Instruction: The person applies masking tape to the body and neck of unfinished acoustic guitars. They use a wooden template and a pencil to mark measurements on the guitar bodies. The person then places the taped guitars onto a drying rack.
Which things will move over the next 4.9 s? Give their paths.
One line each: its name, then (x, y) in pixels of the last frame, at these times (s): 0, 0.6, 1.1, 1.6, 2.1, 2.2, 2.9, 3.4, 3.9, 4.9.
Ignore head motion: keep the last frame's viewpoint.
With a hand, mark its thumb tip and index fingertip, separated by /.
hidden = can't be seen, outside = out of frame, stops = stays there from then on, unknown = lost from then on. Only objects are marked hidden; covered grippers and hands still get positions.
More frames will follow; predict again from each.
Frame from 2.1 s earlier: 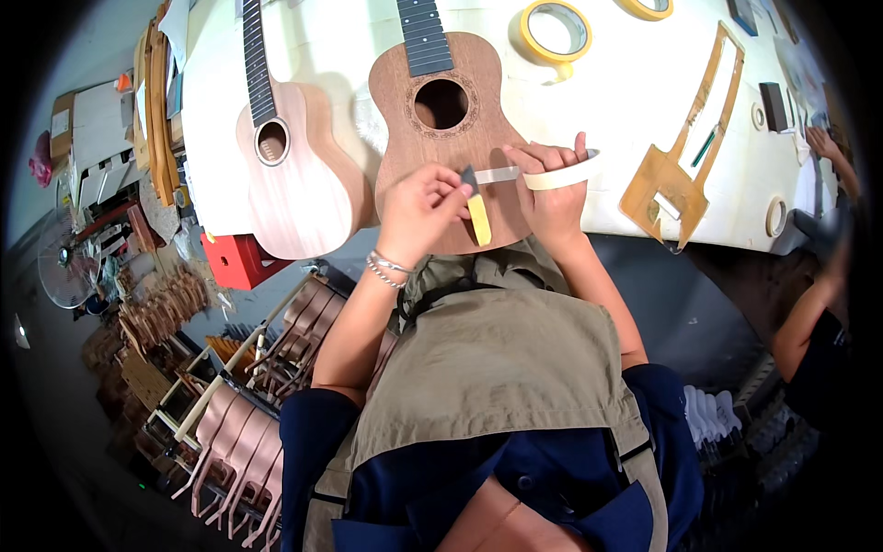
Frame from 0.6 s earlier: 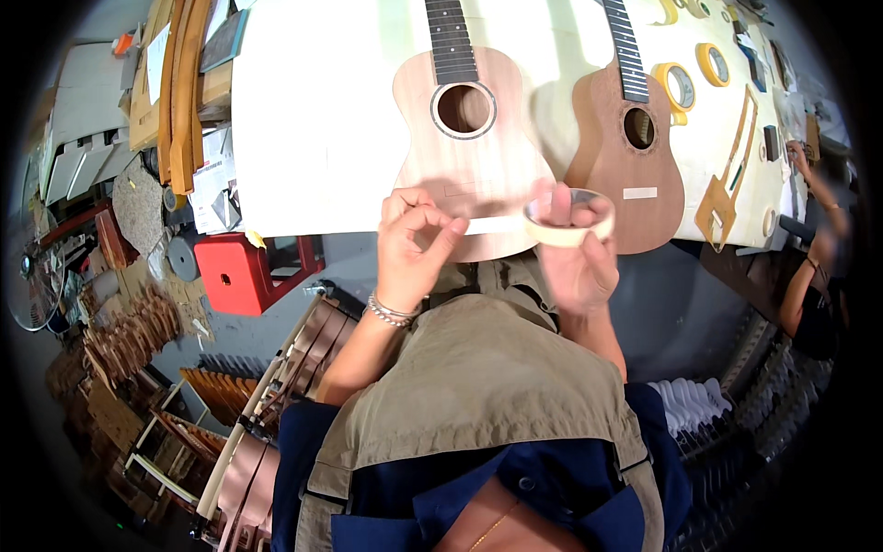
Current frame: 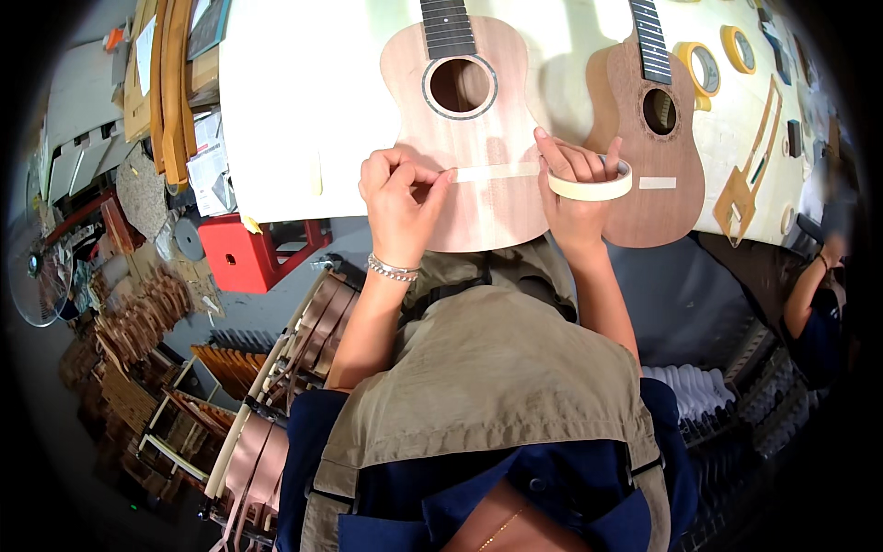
dark brown ukulele: (658, 110) (658, 110) (658, 110) (658, 110) (658, 110) (658, 110) outside outside stops
pale wood ukulele: (459, 86) (459, 86) (459, 86) (459, 86) (429, 103) (428, 104) (304, 160) (318, 158) (315, 151) (315, 151)
cream masking tape roll: (589, 179) (590, 177) (581, 174) (651, 268) (738, 122) stops
yellow masking tape roll: (698, 69) (698, 69) (698, 69) (698, 69) (698, 69) (698, 69) (698, 69) (708, 101) (618, 169) (648, 196)
yellow-handled blade: (316, 168) (311, 165) (500, 208) (491, 209) (367, 70) (346, 50) stops
left hand: (443, 177)/(427, 171) (313, 160)/(297, 157) (488, 182)/(477, 187) (483, 182)/(473, 185) outside outside (407, 183)/(471, 152) (533, 168)/(541, 137) (538, 173)/(538, 176) (326, 141)/(280, 118)
right hand: (550, 162)/(536, 134) (548, 162)/(535, 137) (536, 163)/(527, 142) (634, 175)/(648, 163) (695, 61)/(696, 32) (649, 16)/outside (592, 50)/(606, 29) (709, 95)/(707, 79) (649, 200)/(641, 156) (619, 180)/(678, 172)

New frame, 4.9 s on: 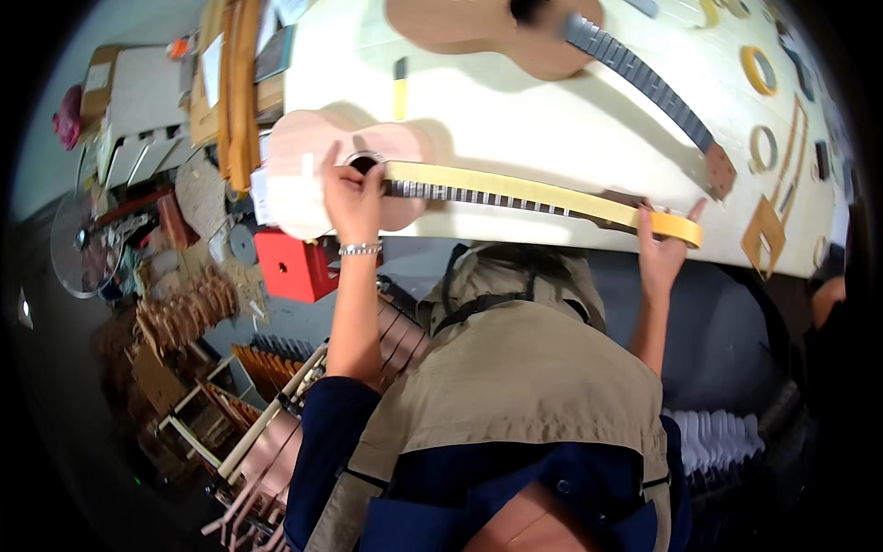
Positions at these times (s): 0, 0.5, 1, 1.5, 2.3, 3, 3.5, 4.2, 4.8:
yellow masking tape roll: (672, 226) (665, 226) (657, 212) (655, 213) (648, 231) (691, 223) (684, 217) (672, 211) (666, 209)
yellow-handled blade: (400, 88) (400, 88) (384, 96) (566, 207) (535, 212) (535, 212) (535, 212) (535, 212) (573, 209)
left hand: (380, 168)/(339, 145) (554, 245)/(542, 177) (384, 82)/(365, 81) (563, 211)/(557, 166) (552, 231)/(549, 198) (392, 174)/(384, 170) (386, 174)/(361, 161) (575, 244)/(586, 203) (567, 207)/(559, 173)
right hand: (643, 211)/(702, 201) (629, 207)/(681, 195) (615, 186)/(648, 168) (612, 188)/(641, 166) (605, 222)/(649, 199) (657, 201)/(700, 177) (656, 195)/(708, 181) (638, 186)/(679, 172) (631, 187)/(659, 166)

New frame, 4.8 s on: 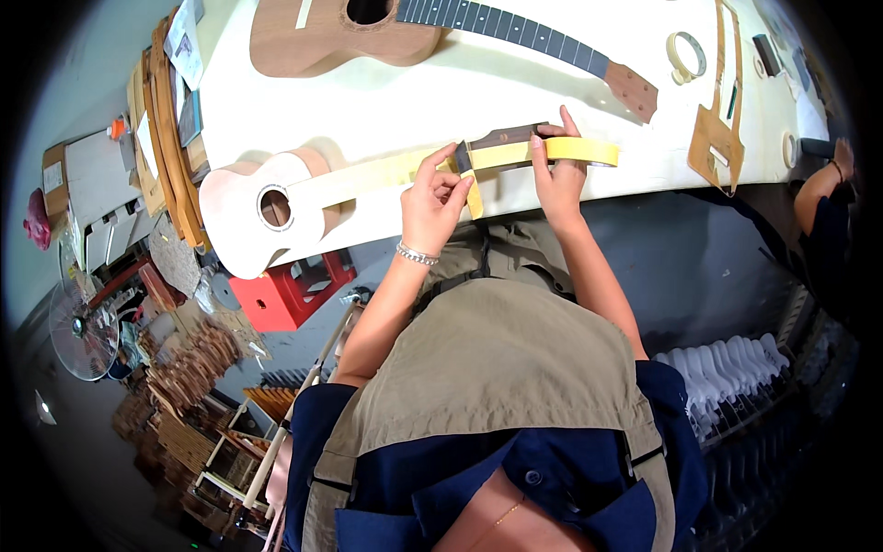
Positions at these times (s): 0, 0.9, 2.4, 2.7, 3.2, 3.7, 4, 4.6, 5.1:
yellow masking tape roll: (581, 150) (675, 108) (695, 96) (689, 96) (689, 108) (688, 114) (686, 128) (674, 101) (687, 98)
yellow-handled blade: (469, 181) hidden (517, 51) (517, 51) (496, 103) (594, 85) (587, 78) (532, 97) (532, 97)
left hand: (467, 180)/(451, 149) (543, 113)/(533, 80) (426, 47)/outside (564, 110)/(557, 43) (488, 116)/(478, 104) (586, 88)/(580, 58) (586, 86)/(581, 59) (589, 96)/(579, 94) (402, 20)/(396, 13)
right hand: (535, 139)/(562, 109) (624, 105)/(647, 87) (652, 104)/(702, 110) (641, 98)/(694, 100) (640, 96)/(678, 94) (636, 96)/(668, 90) (593, 123)/(608, 98) (622, 108)/(644, 87) (632, 94)/(690, 80)

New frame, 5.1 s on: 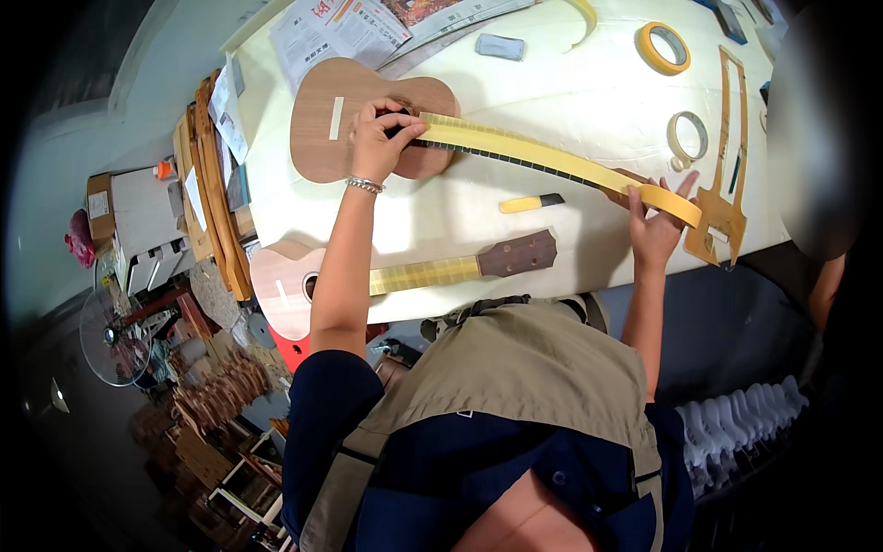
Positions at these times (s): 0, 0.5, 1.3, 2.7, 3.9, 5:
dark brown ukulele: (390, 124) (390, 124) (390, 124) (390, 124) (293, 252) (641, 458)
pale wood ukulele: (309, 287) (309, 287) (309, 287) (309, 287) (549, 546) outside
yellow masking tape roll: (671, 206) (660, 205) (659, 204) (617, 93) (614, 512) hidden
left hand: (421, 130)/(416, 122) (417, 135)/(411, 117) (559, 219)/(561, 162) (550, 208)/(563, 193) (171, 278)/(176, 198) (651, 462)/(655, 470)
right hand: (629, 190)/(685, 171) (633, 193)/(692, 184) (617, 183)/(672, 171) (601, 124)/(595, 101) (606, 551)/(612, 546) outside

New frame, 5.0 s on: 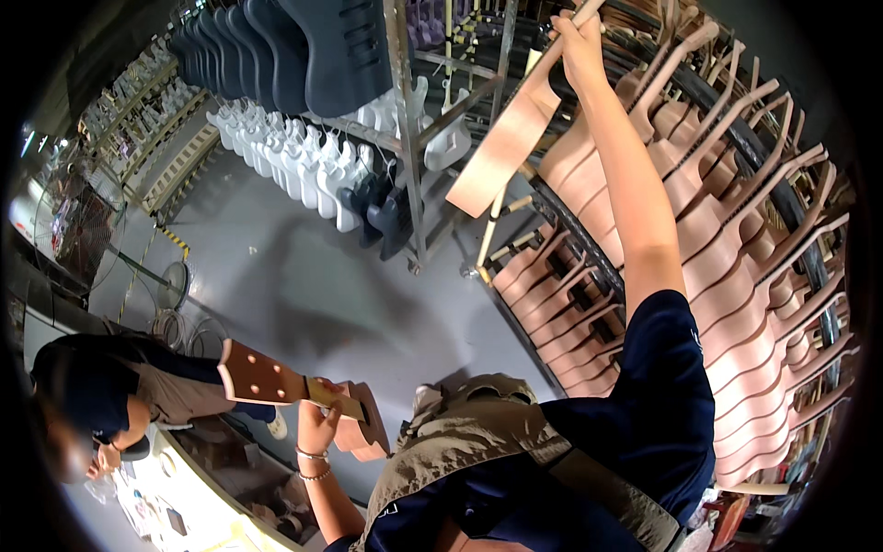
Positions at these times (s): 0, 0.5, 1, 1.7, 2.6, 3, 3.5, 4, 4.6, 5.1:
dark brown ukulele: (352, 414) (330, 345) (372, 304) (453, 301) (506, 249) (502, 250) (502, 250) hidden hidden hidden
pale wood ukulele: (521, 121) (557, 100) (581, 113) (554, 123) (554, 123) (554, 123) (554, 123) (554, 123) (554, 123) hidden
pale ukulele with brown fretboard: (607, 145) (607, 145) (607, 145) (607, 145) (607, 145) (607, 145) (607, 145) (585, 130) (390, 386) outside
pale ukulele with black fretboard: (614, 200) (614, 200) (614, 200) (614, 200) (614, 200) (614, 200) (614, 200) (606, 149) (441, 386) outside
left hand: (337, 405)/(331, 388) (331, 345)/(331, 333) (378, 303)/(379, 292) (463, 331)/(456, 291) (405, 458)/(395, 454) (401, 447)/(394, 446) (388, 389)/(383, 382) (408, 382)/(402, 380) (433, 448)/(388, 459) outside
right hand: (549, 17)/outside (574, 9)/(593, 3) (598, 37)/(628, 29) (491, 293)/(492, 295) (527, 233)/(535, 236) (511, 247)/(519, 251) (630, 105)/(661, 109) (601, 77)/(618, 82) (374, 418)/(367, 369) outside

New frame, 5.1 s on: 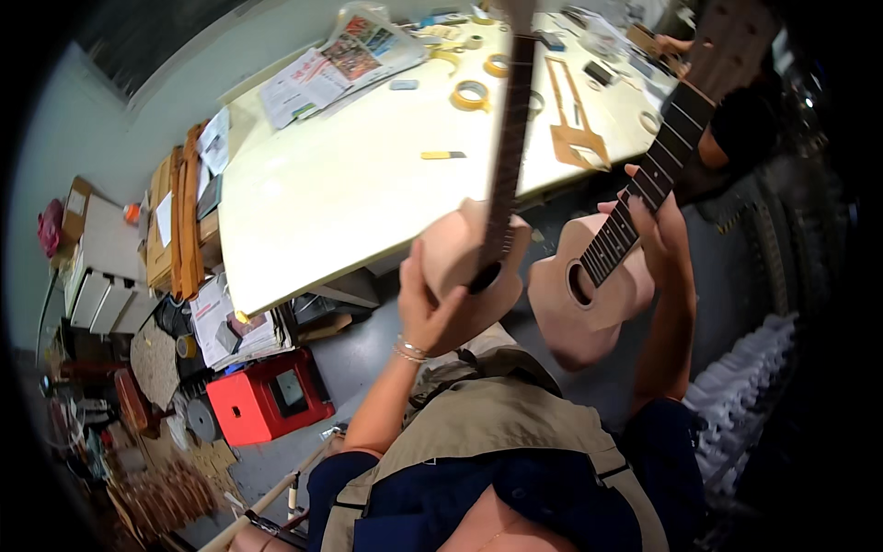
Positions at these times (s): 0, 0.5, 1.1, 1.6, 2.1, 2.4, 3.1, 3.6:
yellow-handled blade: (443, 155) (443, 155) (400, 153) (376, 150) stops
wooden template: (573, 124) (573, 124) (573, 124) (565, 121) (563, 122) (561, 116) (442, 154) hidden
green pencil: (577, 115) (577, 115) (577, 115) (576, 122) (576, 130) (583, 124) (461, 146) (476, 164)
pale ukulele with brown fretboard: (486, 262) (334, 218) (325, 190) stops
pale ukulele with black fretboard: (586, 279) (527, 171) (457, 148) (437, 138) stops
left hand: (463, 288)/(416, 241) (311, 214)/(303, 212) (399, 181)/(393, 174) (400, 198)/(386, 196) (418, 209)/(389, 201) (437, 200)/(401, 190) (482, 238)/(444, 198) unknown
right hand: (631, 197)/(626, 173) (481, 86)/(481, 101) (415, 89)/(415, 103) (559, 111)/(565, 114) (570, 150)/(572, 133) (565, 142)/(576, 129) (460, 175)/(448, 151) (468, 188)/(463, 180)

